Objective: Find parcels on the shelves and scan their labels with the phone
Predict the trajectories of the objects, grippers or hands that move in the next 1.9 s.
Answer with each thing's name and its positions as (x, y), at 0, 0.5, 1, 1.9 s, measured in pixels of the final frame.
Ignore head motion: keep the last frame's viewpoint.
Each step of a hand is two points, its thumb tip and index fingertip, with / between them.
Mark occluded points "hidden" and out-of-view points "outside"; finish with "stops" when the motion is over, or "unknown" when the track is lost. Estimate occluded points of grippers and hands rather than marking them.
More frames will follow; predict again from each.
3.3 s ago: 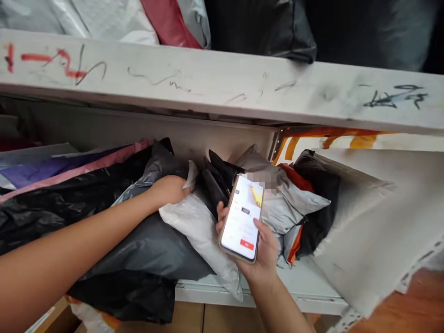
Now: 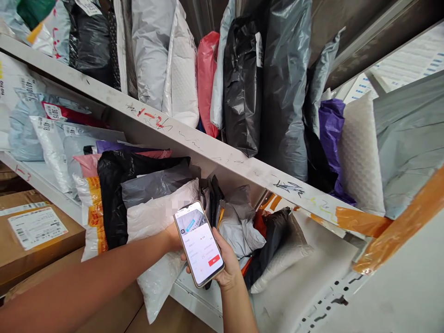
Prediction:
smartphone: (199, 243) (202, 246) (193, 293) (200, 320)
right hand: (211, 227)/(191, 237) (213, 229)/(194, 236) (197, 325)/(195, 265) outside/(206, 284)

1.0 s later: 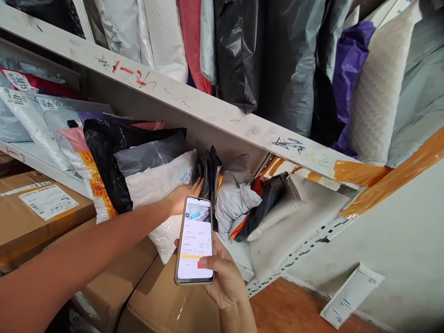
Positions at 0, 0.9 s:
smartphone: (195, 240) (204, 259)
right hand: (198, 260)/(196, 221) (201, 281)/(208, 235)

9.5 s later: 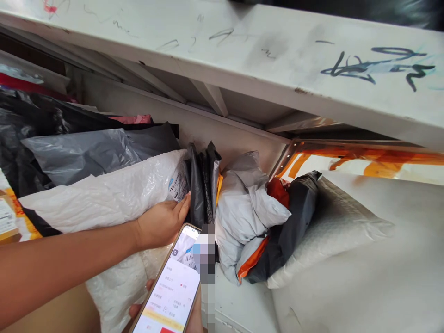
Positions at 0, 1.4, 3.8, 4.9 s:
white plastic parcel: (114, 217) (114, 232) (89, 232) (84, 251)
dark gray plastic parcel: (197, 190) (188, 193) (173, 202) (185, 199)
left hand: (178, 220)/(185, 205) (179, 181)/(171, 188) (152, 171)/(143, 189) (170, 195)/(190, 179)

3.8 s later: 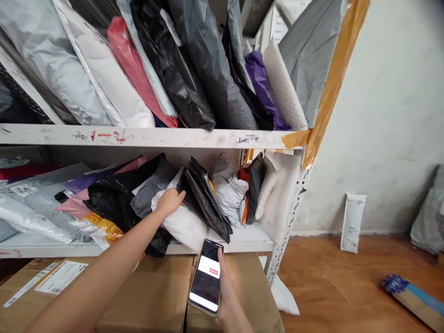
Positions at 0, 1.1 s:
smartphone: (207, 276) (227, 261)
white plastic parcel: (182, 222) (191, 222)
left hand: (184, 189)/(183, 201) (199, 197)/(204, 185)
right hand: (215, 243)/(200, 259) (236, 245)/(216, 240)

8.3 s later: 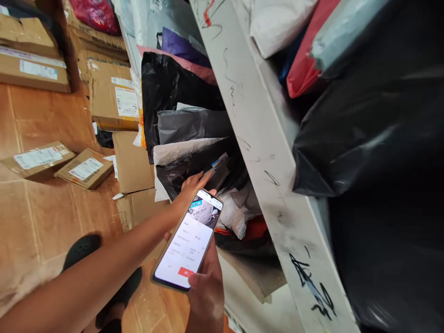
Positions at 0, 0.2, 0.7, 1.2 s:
smartphone: (189, 240) (193, 246) (195, 261) (191, 273)
dark gray plastic parcel: hidden (182, 172) (183, 186) (184, 191)
right hand: (186, 281)/(198, 222) (191, 291)/(206, 227) (207, 300)/(206, 238) (218, 295)/(195, 258)

